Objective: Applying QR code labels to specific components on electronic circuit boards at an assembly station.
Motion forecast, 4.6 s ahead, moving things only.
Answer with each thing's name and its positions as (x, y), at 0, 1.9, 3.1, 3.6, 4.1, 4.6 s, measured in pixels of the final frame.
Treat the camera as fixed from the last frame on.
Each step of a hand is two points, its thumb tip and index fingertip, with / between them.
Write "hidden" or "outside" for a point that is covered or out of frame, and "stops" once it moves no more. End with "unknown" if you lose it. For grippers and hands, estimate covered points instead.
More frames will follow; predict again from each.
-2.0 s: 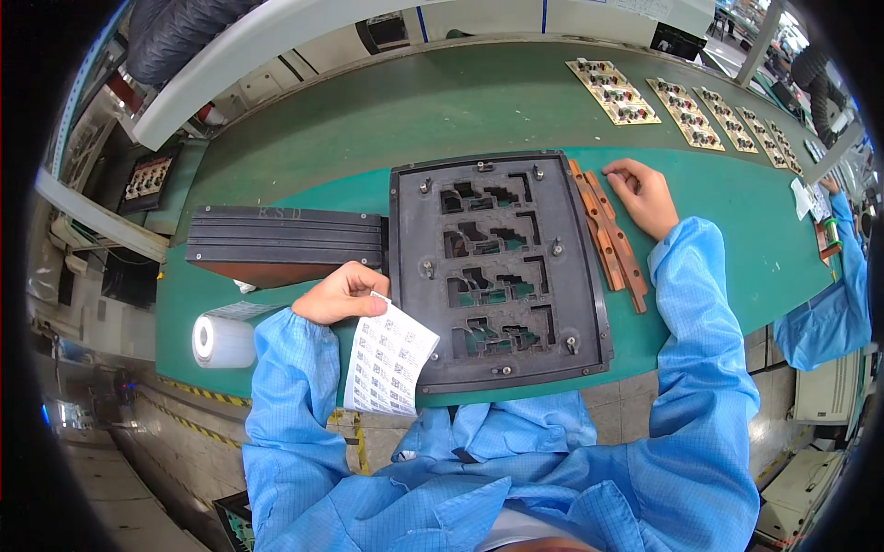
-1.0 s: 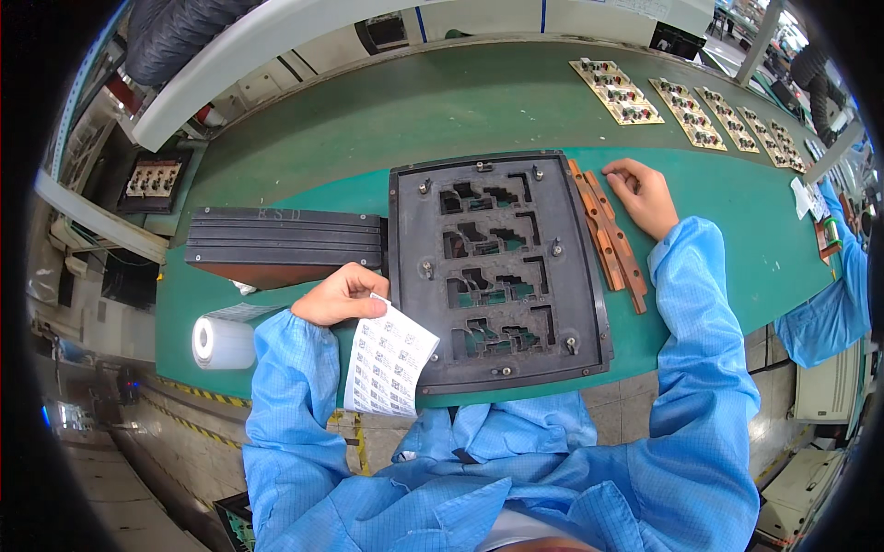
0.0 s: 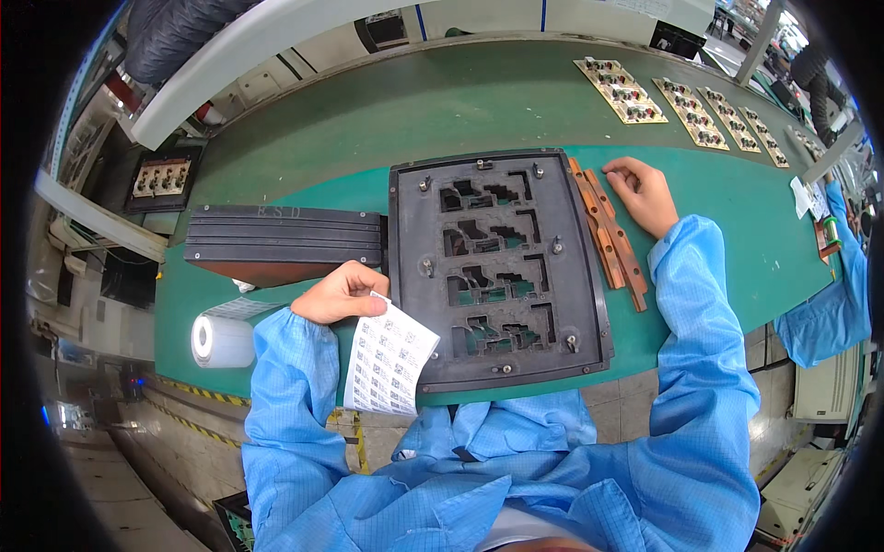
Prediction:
white QR label sheet: (388, 359) (284, 413) (284, 401) (321, 502) (420, 463) (525, 397)
black carrier tray with arrow mark: (162, 179) (138, 184) (185, 186) (426, 208) (487, 269) (476, 267)
cream circuit board panel: (162, 178) (138, 177) hidden (401, 176) (473, 256) (480, 263)
brown clamp bar: (167, 161) hidden hidden (475, 144) (534, 238) (529, 264)
left hand: (384, 310)/(376, 318) (119, 277)/(122, 274) (129, 211)/(140, 207) (252, 285)/(279, 263) (386, 367)/(362, 354) (485, 405)/(488, 375)
right hand: (611, 176)/(608, 170) (310, 425)/(309, 414) (305, 414)/(305, 400) (360, 509)/(357, 494) (456, 479)/(462, 464) (560, 406)/(565, 370)

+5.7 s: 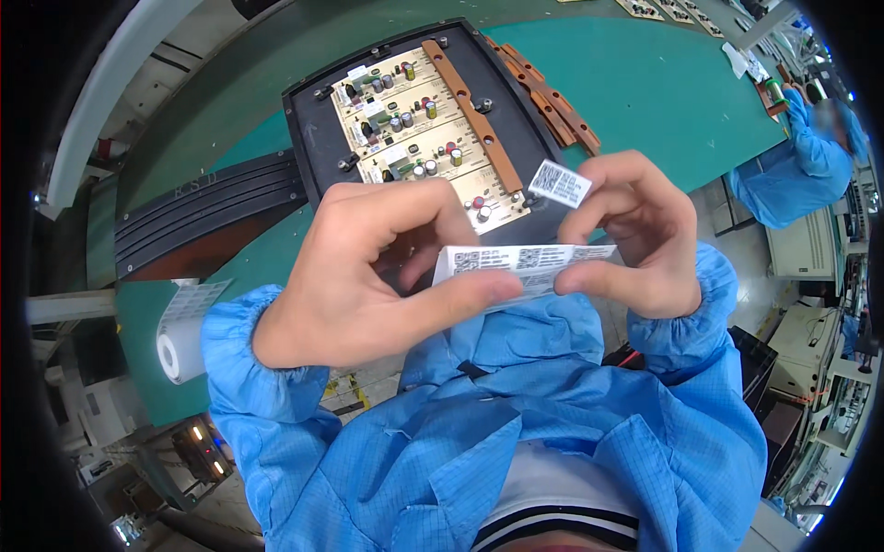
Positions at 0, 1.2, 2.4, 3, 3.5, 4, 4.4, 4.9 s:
white QR label sheet: (522, 269) (526, 333) (539, 341) (542, 341) (540, 341) (539, 343) (539, 341) hidden
small QR code label: (559, 184) (500, 163) (402, 87) (389, 78) (370, 52) (395, 58) stops
small QR code label: hidden (541, 133) (370, 74) (394, 85) (414, 96) stops
small QR code label: hidden (511, 248) (441, 135) (422, 144) (429, 142) stops
small QR code label: hidden (484, 290) (451, 193) stops
left hand: (494, 276)/(448, 270) (528, 337)/(450, 326) (536, 363)/(503, 351) (539, 365)/(503, 350) (535, 367)/(508, 350) (536, 366)/(503, 352) (537, 363)/(503, 351) (538, 365)/(511, 349)
right hand: (560, 288)/(560, 175) (541, 276)/(543, 123) (425, 134)/(407, 64) (414, 139)/(367, 38) (406, 91)/(406, 48) (393, 51)/(425, 44) (396, 57)/(430, 45) (462, 54)/(445, 25)

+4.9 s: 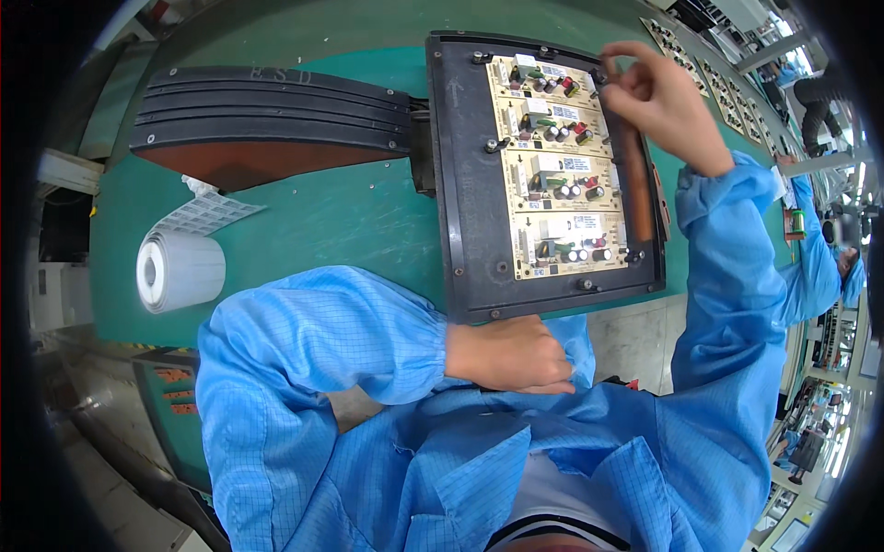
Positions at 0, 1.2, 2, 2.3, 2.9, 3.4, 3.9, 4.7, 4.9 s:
cream circuit board panel: (557, 167) (557, 167) (557, 167) (557, 167) (557, 167) (557, 167) (557, 167) (620, 32) (629, 30)
right hand: (612, 95)/(605, 61) (559, 111)/(541, 73) (590, 167)/(596, 88) (624, 141)/(635, 101) (625, 152)/(630, 103) (630, 255)/(646, 159) (623, 275)/(615, 212) (637, 72)/(653, 55) (626, 51)/(640, 39)

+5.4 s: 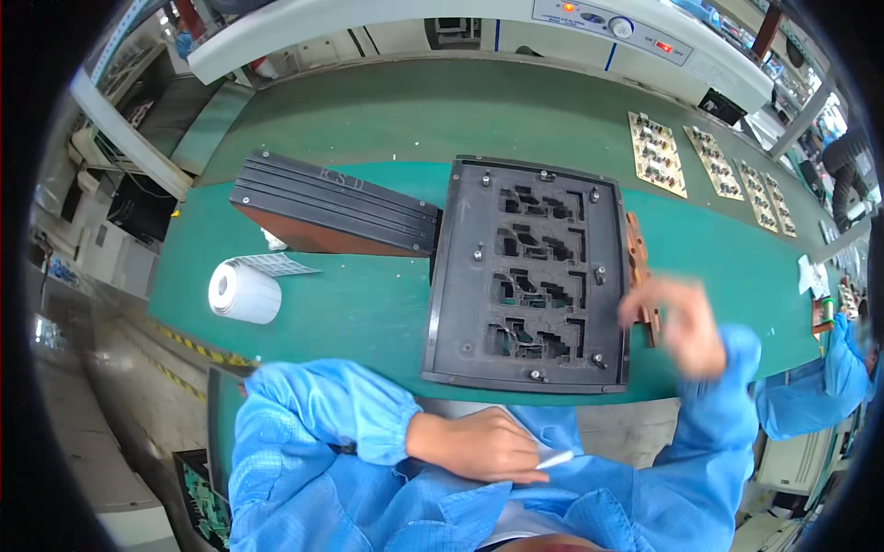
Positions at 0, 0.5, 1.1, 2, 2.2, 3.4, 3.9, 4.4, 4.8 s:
white QR label sheet: (554, 460) (567, 421) (579, 401) (575, 334) (574, 323) (599, 315) (597, 314) (587, 312) (589, 309)
black slotted carrier tray: hidden hidden (529, 289) (444, 344) (358, 396) hidden hidden hidden hidden
black carrier tray with arrow mark: (532, 273) (532, 273) (525, 280) (446, 344) (352, 389) hidden hidden (511, 311) (511, 311)
bunch of brown clamp bars: (641, 269) (641, 269) (641, 269) (641, 269) (641, 269) (641, 269) (658, 206) (463, 254) (329, 361)
left hand: (540, 476)/(510, 464) (497, 346)/(472, 327) (471, 208)/(491, 221) (368, 391)/(375, 364) (297, 431)/(303, 414) (627, 189)/(656, 185) (615, 201)/(621, 201) (525, 292)/(515, 273) (346, 345)/(352, 345)
right hand: (664, 329)/(628, 306) (623, 414)/(655, 366) (650, 380)/(669, 340) (568, 328)/(544, 293) (558, 311)/(534, 280) (587, 301)/(583, 278) (585, 302)/(582, 279) (593, 302)/(583, 282) (593, 309)/(587, 281)

